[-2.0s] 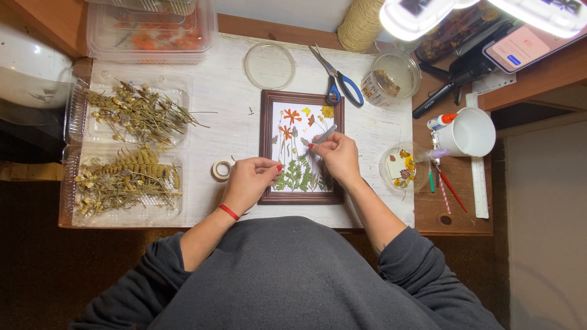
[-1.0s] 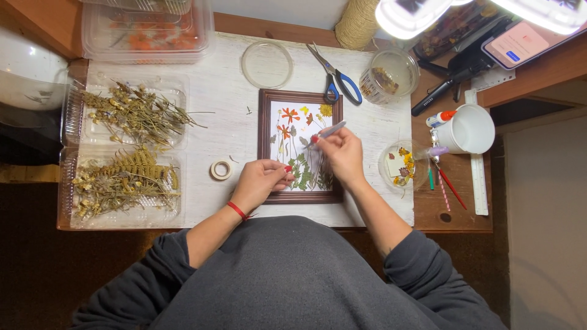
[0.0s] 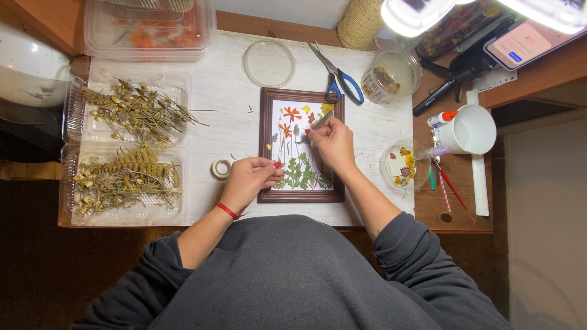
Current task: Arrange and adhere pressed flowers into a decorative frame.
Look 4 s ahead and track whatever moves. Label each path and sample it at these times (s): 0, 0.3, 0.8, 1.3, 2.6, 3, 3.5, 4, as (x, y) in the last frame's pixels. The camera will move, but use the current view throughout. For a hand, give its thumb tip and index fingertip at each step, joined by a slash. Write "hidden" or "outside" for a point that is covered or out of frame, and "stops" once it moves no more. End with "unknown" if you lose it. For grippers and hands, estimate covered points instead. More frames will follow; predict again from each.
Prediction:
curved metal tweezers: (319, 124) (321, 124) (333, 135) (325, 142) (324, 122) (320, 124) stops
left hand: (274, 164)/(279, 166) (275, 165)/(280, 167) (282, 171)/(289, 171) (287, 170)/(290, 170) (289, 185)/(292, 177) stops
right hand: (310, 133)/(318, 133) (310, 133)/(318, 132) (325, 143)/(322, 141) (313, 151)/(312, 147) (314, 131)/(315, 127) (311, 135)/(311, 131) stops

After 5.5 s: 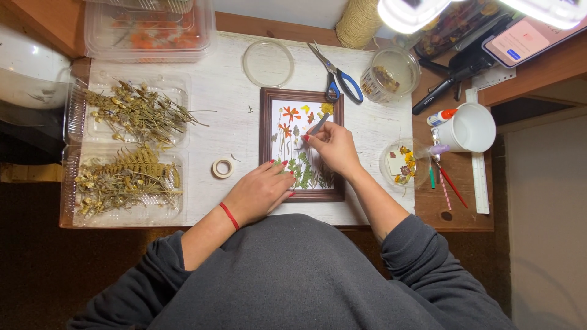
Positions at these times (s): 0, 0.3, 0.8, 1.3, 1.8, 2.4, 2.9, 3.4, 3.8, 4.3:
left hand: (289, 194)/(292, 180) (295, 183)/(293, 169) (296, 176)/(294, 161) (296, 177)/(293, 163) (295, 176)/(292, 164) (298, 181)/(295, 166) stops

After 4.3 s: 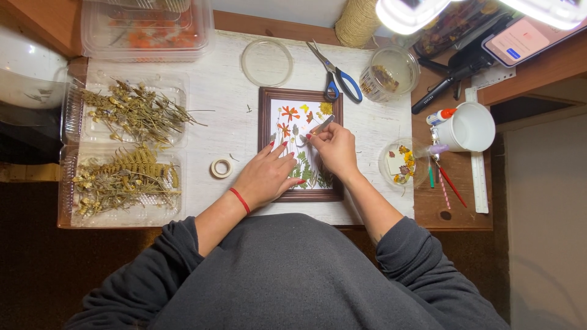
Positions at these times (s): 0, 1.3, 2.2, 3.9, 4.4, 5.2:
curved metal tweezers: (319, 128) (328, 128) (327, 166) (377, 167) (400, 173) (382, 193)
left hand: (299, 182)/(293, 163) (297, 178)/(293, 155) (235, 218)/(241, 199) unknown
right hand: (310, 137)/(316, 137) (319, 133)/(321, 130) (322, 174)/(326, 172) (367, 171)/(367, 168) (391, 175)/(393, 169) (373, 195)/(375, 190)

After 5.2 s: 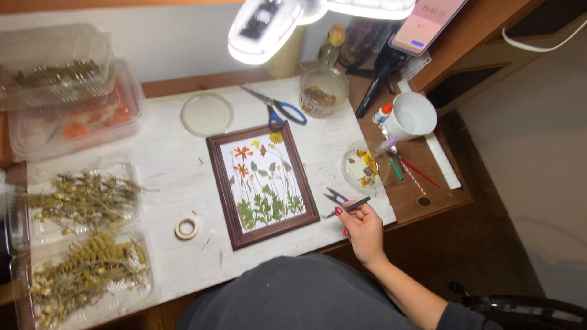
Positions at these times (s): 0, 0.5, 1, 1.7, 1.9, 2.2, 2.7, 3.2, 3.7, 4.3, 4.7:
curved metal tweezers: (349, 207) (349, 209) (361, 207) (354, 215) (354, 215) (354, 216) (325, 210) (348, 192) (333, 188) (328, 194) (331, 193)
small white tape roll: (187, 228) (187, 228) (187, 228) (187, 228) (195, 225) (199, 225) (266, 268) (269, 290) (264, 290) (257, 284) (263, 283)
right hand: (342, 212)/(343, 206) (343, 212)/(345, 208) (351, 213)/(350, 211) (348, 218)/(346, 214) (347, 219)/(346, 216) (347, 219)/(344, 216) (322, 215)/(317, 209) (353, 206)/(355, 200) (338, 193)/(342, 190) (325, 204)/(325, 198) (288, 285)/(283, 273)

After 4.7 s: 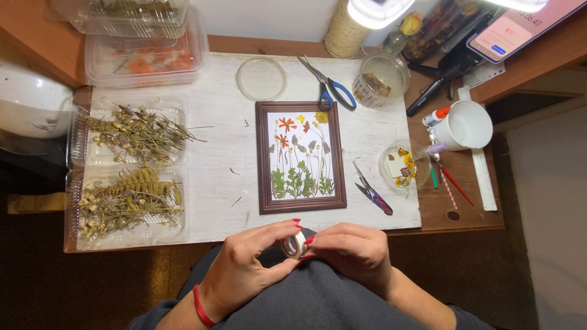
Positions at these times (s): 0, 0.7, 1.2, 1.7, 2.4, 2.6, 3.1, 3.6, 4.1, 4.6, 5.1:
small white tape roll: (293, 244) (299, 244) (302, 232) (302, 229) (302, 231) (302, 231) (302, 227) (301, 230) (299, 234) (304, 230) (306, 226)
left hand: (295, 260)/(294, 228) (296, 262)/(300, 235) (297, 254)/(301, 228) (302, 249)/(303, 227) (297, 249)/(302, 230) (297, 248)/(302, 228) (299, 244)/(303, 224) (298, 242)/(303, 224) (297, 248)/(303, 225) (299, 243)/(303, 226) (300, 240)/(303, 223)
right hand: (312, 253)/(311, 240) (309, 251)/(314, 244) (308, 243)/(310, 234) (310, 231)/(309, 223) (310, 232)/(311, 229) (309, 231)/(311, 228) (367, 202)/(370, 194) (368, 207)/(372, 198) (310, 232)/(310, 230) (349, 211)/(354, 199) (382, 208)/(388, 187)

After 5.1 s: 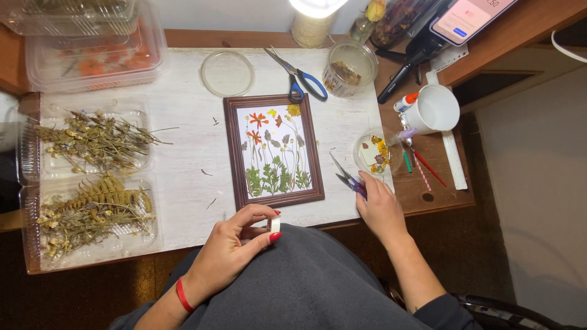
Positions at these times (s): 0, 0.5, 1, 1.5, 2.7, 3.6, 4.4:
small white tape roll: (274, 224) (270, 223) (267, 222) (265, 222) (266, 227) (261, 233) (251, 212)
purple thread snips: (354, 185) (355, 193) (360, 192) (304, 205) (292, 225) (279, 232) (307, 218)
left hand: (274, 237)/(277, 219) (272, 235)/(276, 217) (270, 233)/(273, 214) (269, 232)/(271, 213) (268, 236)/(273, 214) (267, 240)/(271, 222) (254, 225)/(256, 199)
right hand: (358, 195)/(362, 173) (366, 201)/(370, 172) (372, 201)/(364, 187) (307, 205)/(302, 203) (293, 222)/(301, 215) (284, 225)/(289, 217) (309, 222)/(314, 208)

